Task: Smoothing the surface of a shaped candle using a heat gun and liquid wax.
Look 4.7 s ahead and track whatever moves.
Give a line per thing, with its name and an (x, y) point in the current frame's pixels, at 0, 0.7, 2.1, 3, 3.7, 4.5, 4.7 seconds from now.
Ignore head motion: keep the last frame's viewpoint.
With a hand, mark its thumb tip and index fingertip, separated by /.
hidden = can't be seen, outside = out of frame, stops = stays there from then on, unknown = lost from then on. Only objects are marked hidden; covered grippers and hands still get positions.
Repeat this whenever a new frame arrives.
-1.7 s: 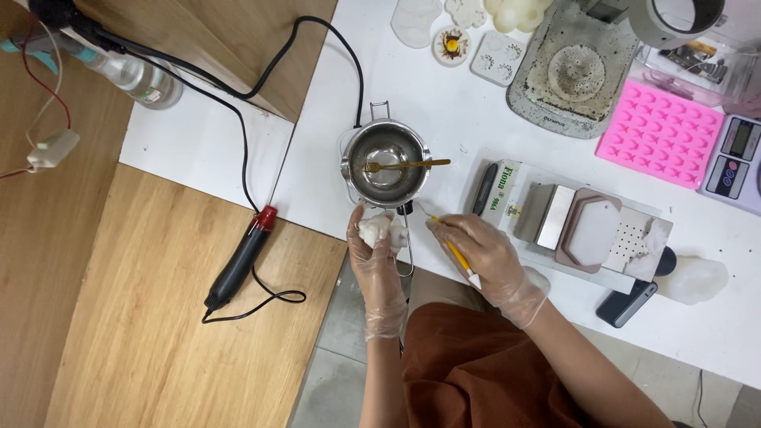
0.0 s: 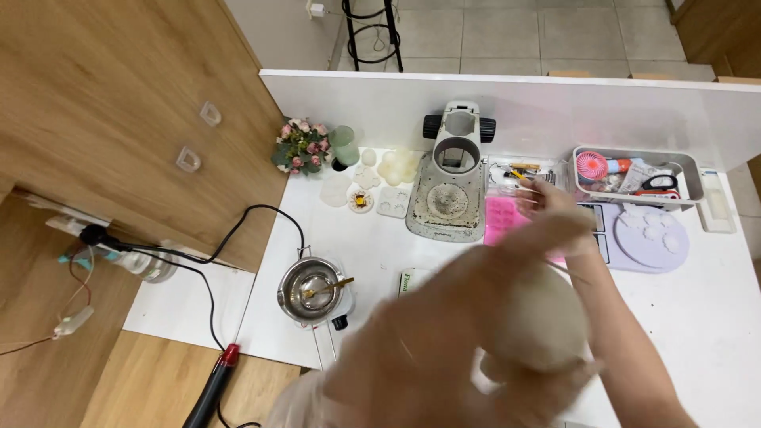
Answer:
white shaped candle: hidden (274, 316) (362, 349) (299, 391) (307, 382) (307, 374) (302, 368)
yellow craft knife: (521, 178) (503, 186) stops
long gold spoon: (328, 288) (328, 288) (328, 288) (318, 288) (309, 294) (312, 283) (319, 283)
steel melting pot with wire handle: (314, 291) (314, 291) (314, 291) (314, 291) (291, 299) (299, 297) (300, 297)
right hand: (539, 180)/(522, 183) (302, 369)/(273, 338) (525, 287)/(512, 277) (332, 278)/(329, 277) (320, 272)/(321, 275) (325, 268)/(325, 271) (332, 265)/(331, 271)

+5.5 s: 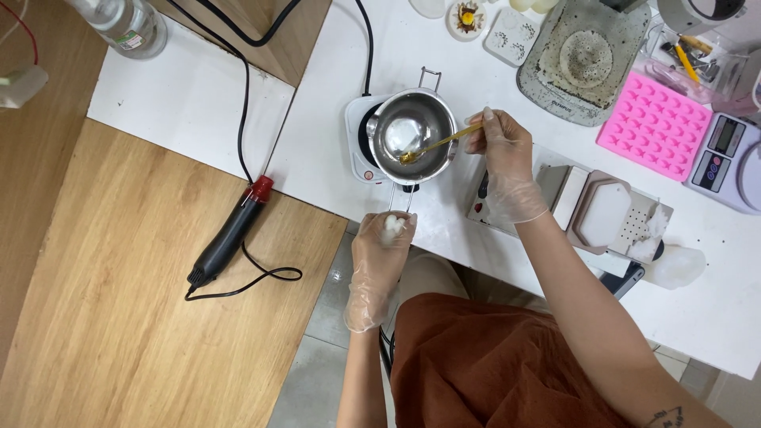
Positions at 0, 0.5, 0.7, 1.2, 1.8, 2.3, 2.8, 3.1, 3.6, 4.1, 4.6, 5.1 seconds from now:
white shaped candle: (394, 227) (393, 219) (390, 220) (380, 238) (379, 287) (464, 285) (467, 285) (471, 288) (467, 289) (465, 288) (465, 285) (446, 283)
long gold spoon: (441, 141) (448, 132) (456, 130) (474, 134) (709, 195) (701, 206) (729, 218) (755, 229) (752, 229) (743, 226) (749, 230) (721, 210)
left hand: (413, 220)/(408, 217) (412, 208)/(407, 213) (410, 208)/(407, 216) (397, 216)/(397, 221) (376, 245)/(375, 236) (445, 273)/(457, 248) (452, 273)/(462, 250) (456, 275)/(466, 251) (450, 272)/(463, 251) (447, 271)/(463, 252) (448, 270)/(461, 250) (424, 270)/(436, 248)
right hand: (487, 110)/(471, 124) (496, 103)/(476, 115) (504, 100)/(483, 112) (525, 99)/(497, 111) (747, 168)/(714, 170) (739, 189)/(708, 192) (753, 194)/(717, 197) outside/(728, 199) (760, 203)/(732, 198) (750, 197)/(720, 194) outside/(732, 199) (747, 186)/(715, 185)

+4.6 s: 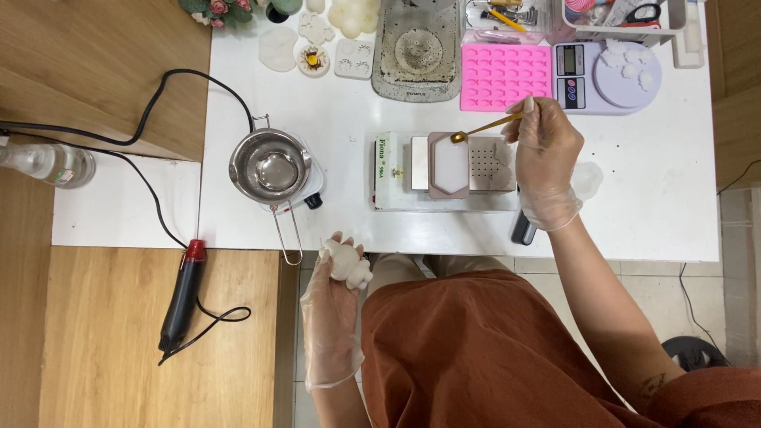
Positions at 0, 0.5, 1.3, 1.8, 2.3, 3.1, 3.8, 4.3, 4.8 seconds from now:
white shaped candle: (348, 263) (334, 267) (285, 259) (293, 264) (297, 264) (292, 271) (285, 282) (257, 294) (397, 164)
long gold spoon: (487, 126) (457, 118) (288, 146) (289, 146) (304, 161) (418, 117) (497, 124) (504, 121) (496, 120)
left hand: (321, 253)/(339, 235) (304, 261)/(320, 242) (303, 253)/(297, 254) (311, 256)/(303, 251) (314, 256)/(307, 249) (294, 246)/(294, 240) (273, 253)/(281, 253) (228, 291)/(222, 270) (387, 156)/(373, 128)
right hand: (528, 103)/(516, 110) (497, 96)/(485, 105) (297, 122)/(297, 128) (298, 119)/(297, 127) (315, 124)/(314, 135) (458, 84)/(445, 96) (549, 101)/(530, 111) (556, 96)/(537, 109) (537, 99)/(521, 106)

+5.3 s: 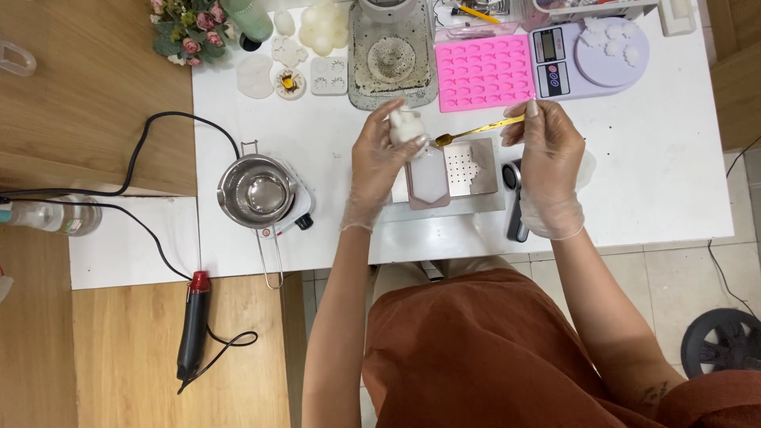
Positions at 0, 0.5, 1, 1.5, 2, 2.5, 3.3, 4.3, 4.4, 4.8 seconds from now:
white shaped candle: (407, 126) (420, 127) (420, 132) (418, 133) (417, 134) (419, 132) (420, 139) (432, 120) (433, 116) (427, 119)
long gold spoon: (480, 128) (496, 142) (500, 144) (504, 146) (502, 146) (505, 145) (469, 126) (253, 188) stops
left hand: (418, 139)/(392, 99) (433, 146)/(424, 103) (432, 153)/(424, 112) (432, 154)/(425, 112) (432, 153)/(425, 112) (435, 156)/(419, 94) (436, 148)/(427, 113) (433, 132)/(430, 102) (437, 134)/(431, 103) (410, 115)/(421, 105)
right hand: (526, 109)/(510, 115) (548, 122)/(529, 129) (552, 125)/(534, 131) (556, 127)/(538, 133) (555, 127)/(536, 133) (559, 127)/(540, 132) (555, 104)/(528, 115) (387, 108)/(377, 82) (422, 98)/(415, 70) (424, 122)/(418, 102)

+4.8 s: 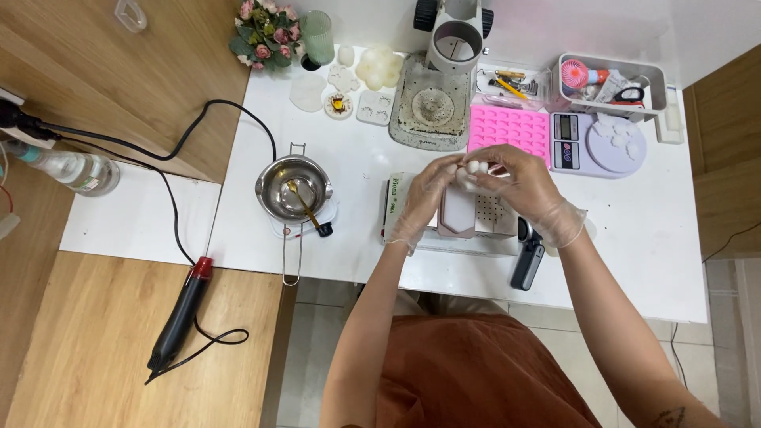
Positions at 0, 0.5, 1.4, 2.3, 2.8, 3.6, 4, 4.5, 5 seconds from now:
white shaped candle: (472, 175) (471, 174) (472, 168) (472, 166) (473, 170) (477, 172) (466, 166) (464, 160) (475, 145)
black heat gun with red nozzle: (181, 315) (181, 315) (181, 315) (181, 315) (181, 315) (181, 315) (181, 315) (187, 322) outside
left hand: (456, 169)/(463, 162) (430, 208)/(425, 189) (398, 279)/(391, 261) (342, 287)/(337, 271) (300, 305)/(295, 294) (293, 306)/(288, 295) (196, 340)/(158, 352) (208, 341)/(177, 337) (124, 417)/(170, 356)
right hand: (473, 177)/(469, 159) (474, 176)/(470, 160) (477, 172)/(479, 155) (479, 168)/(475, 159) (480, 173)/(477, 161) (481, 169)/(474, 157) (470, 163)/(464, 154) (465, 155)/(462, 151) (475, 140)/(471, 144)

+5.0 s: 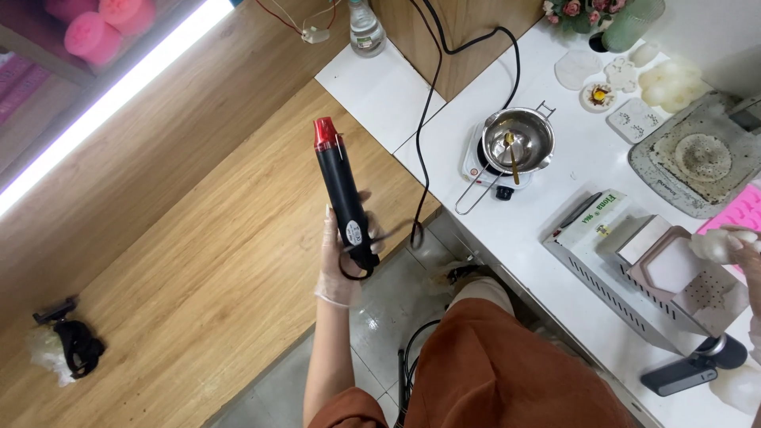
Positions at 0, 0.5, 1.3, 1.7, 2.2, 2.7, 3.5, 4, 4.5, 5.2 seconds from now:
white shaped candle: (719, 245) (710, 247) (734, 265) (723, 265) (729, 264) (728, 263) (731, 263) (732, 263) (730, 265) (737, 268)
black heat gun with red nozzle: (344, 195) (383, 200) (637, 359) (667, 345) (696, 341) (690, 343) (684, 340) (676, 333) (672, 324) (667, 313)
left hand: (329, 207)/(371, 195) (389, 250)/(393, 189) (615, 421)/(613, 333) (659, 393)/(657, 339) (683, 396)/(683, 333) (681, 395)/(680, 337) (675, 388)/(676, 336) (668, 377)/(667, 329) (665, 367)/(666, 316) (659, 350)/(669, 312)
right hand: (728, 240)/(712, 242) (722, 238)/(711, 236) (739, 263)/(734, 249) (735, 266)/(729, 252) (737, 262)/(731, 250) (738, 262)/(730, 250) (742, 263)/(735, 250) (743, 263)/(737, 250) (741, 264)/(736, 252) (749, 268)/(742, 255)

